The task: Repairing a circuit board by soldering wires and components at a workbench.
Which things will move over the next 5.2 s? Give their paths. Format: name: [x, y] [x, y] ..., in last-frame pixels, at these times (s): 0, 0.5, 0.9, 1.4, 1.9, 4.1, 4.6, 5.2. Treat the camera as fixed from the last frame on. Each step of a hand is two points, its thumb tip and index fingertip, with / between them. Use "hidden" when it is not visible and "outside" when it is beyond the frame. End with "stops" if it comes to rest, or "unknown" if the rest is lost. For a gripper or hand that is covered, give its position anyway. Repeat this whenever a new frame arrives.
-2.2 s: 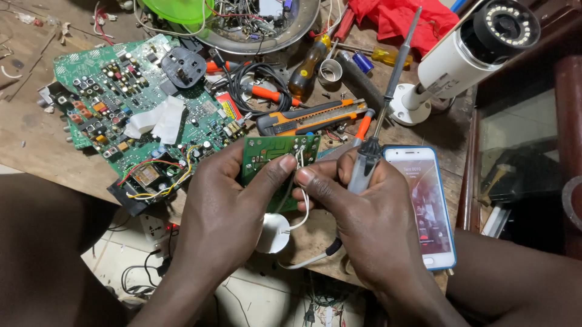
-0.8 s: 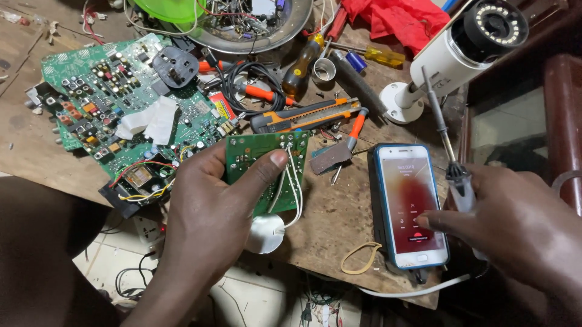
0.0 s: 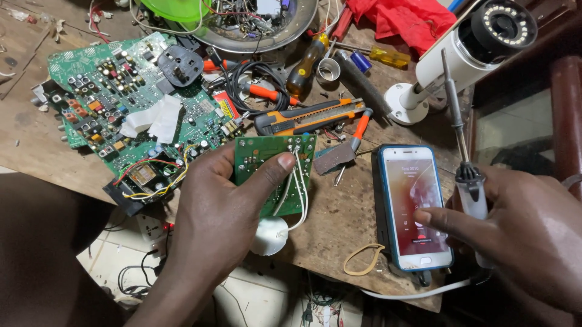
small green circuit board with white wires: [273, 174] [276, 177] [277, 177] [275, 176] [274, 178] hidden hidden [209, 258]
grey soldering iron: [467, 173] [460, 189] [464, 191] [463, 206] [476, 207] [508, 224] [512, 225] [504, 182]
right hand: [437, 228]/[478, 230] [437, 226]/[470, 233] [441, 237]/[472, 237] [446, 248]/[473, 240] [456, 268]/[479, 252] [475, 285]/[508, 272] [482, 287]/[517, 275] [449, 237]/[478, 239]

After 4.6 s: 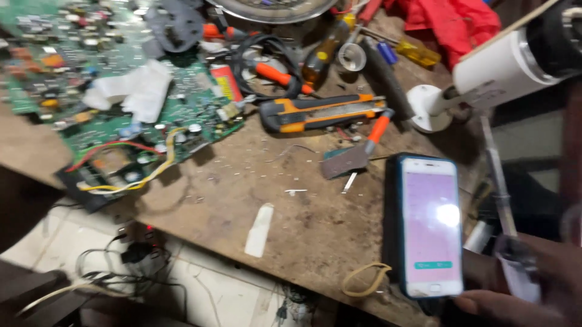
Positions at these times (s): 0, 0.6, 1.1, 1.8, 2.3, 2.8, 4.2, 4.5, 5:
small green circuit board with white wires: hidden [177, 263] [301, 196] [294, 207] [293, 197] [292, 192] [300, 190] [295, 193] [291, 195]
grey soldering iron: [511, 247] [524, 207] [445, 171] [408, 182] [400, 179] [394, 177] [385, 164] stops
right hand: [470, 306]/[508, 299] [453, 259]/[483, 263] [387, 209]/[380, 174] [354, 210]/[359, 185] [346, 214]/[352, 190] [346, 213]/[347, 181] [339, 208]/[344, 183] [342, 208]/[344, 183] [343, 212]/[337, 187]

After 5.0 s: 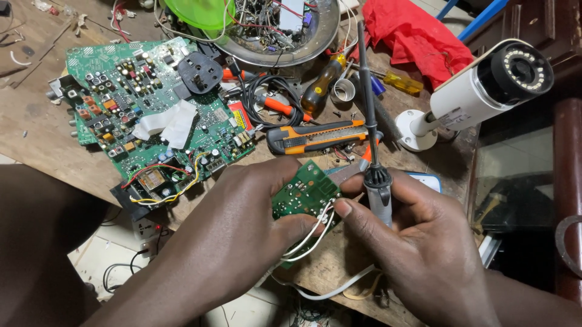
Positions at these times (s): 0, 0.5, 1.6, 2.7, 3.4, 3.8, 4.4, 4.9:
small green circuit board with white wires: [303, 202] [304, 201] [293, 180] [265, 154] [262, 156] [255, 154] [253, 158] [251, 162]
grey soldering iron: [377, 177] [374, 176] [393, 170] [391, 225] [376, 234] [370, 229] stops
left hand: [304, 228]/[289, 217] [301, 228]/[299, 212] [304, 187]/[294, 189] [285, 154]/[284, 140] [280, 155]/[264, 159] [273, 153]/[274, 135] [267, 158]/[268, 143] [265, 161]/[266, 147]
right hand: [347, 216]/[341, 195] [342, 212]/[341, 196] [373, 206]/[356, 185] [391, 258]/[395, 239] [373, 267]/[375, 247] [369, 262]/[372, 236] [366, 262]/[373, 235] [365, 259]/[376, 232]

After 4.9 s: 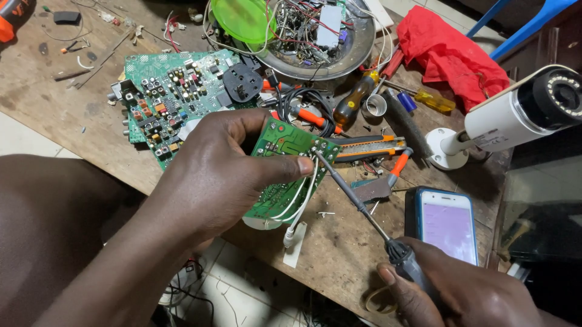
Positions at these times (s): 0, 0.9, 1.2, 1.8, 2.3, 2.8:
left hand: [302, 173]/[303, 160] [300, 177]/[298, 170] [302, 179]/[299, 175] [297, 181]/[295, 176] [296, 179]/[294, 176] [299, 177]/[298, 166]
right hand: [390, 279]/[402, 252] [392, 284]/[406, 253] [391, 290]/[403, 255] [385, 290]/[399, 259] [385, 279]/[389, 254] [396, 277]/[395, 249]

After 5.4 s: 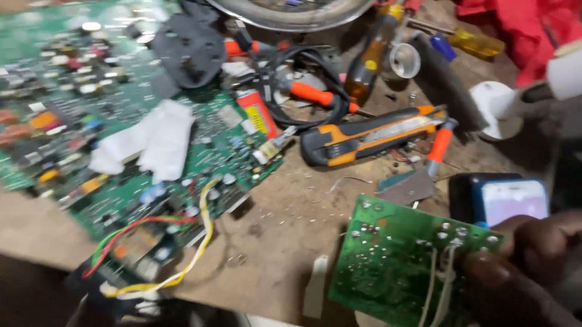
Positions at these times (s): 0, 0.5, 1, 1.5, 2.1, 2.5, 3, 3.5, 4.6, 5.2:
small green circuit board with white wires: [409, 263] [401, 280] [336, 228] [331, 204] [318, 181] [323, 190] [321, 192] [320, 192] [327, 198] [331, 202]
grey soldering iron: hidden [576, 261] [452, 198] [454, 174] [450, 169] [376, 166] [313, 157] [312, 154] [320, 162] [326, 168]
right hand: [486, 266]/[517, 258] [473, 285]/[505, 255] [383, 225]/[406, 229] [387, 192]/[402, 206] [385, 198]/[397, 192] [360, 221]/[368, 165] [355, 230]/[367, 193] [469, 294]/[499, 215] [460, 262]/[490, 217] [453, 245]/[488, 225]

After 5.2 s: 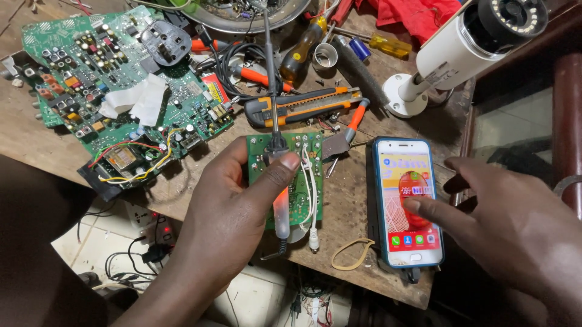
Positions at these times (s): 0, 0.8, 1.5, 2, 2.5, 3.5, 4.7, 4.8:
right hand: [418, 207]/[452, 184] [417, 239]/[449, 148] [432, 240]/[450, 153] [441, 257]/[454, 162] [443, 262]/[454, 169] [441, 256]/[453, 174] [440, 252]/[454, 184] [440, 252]/[455, 185]

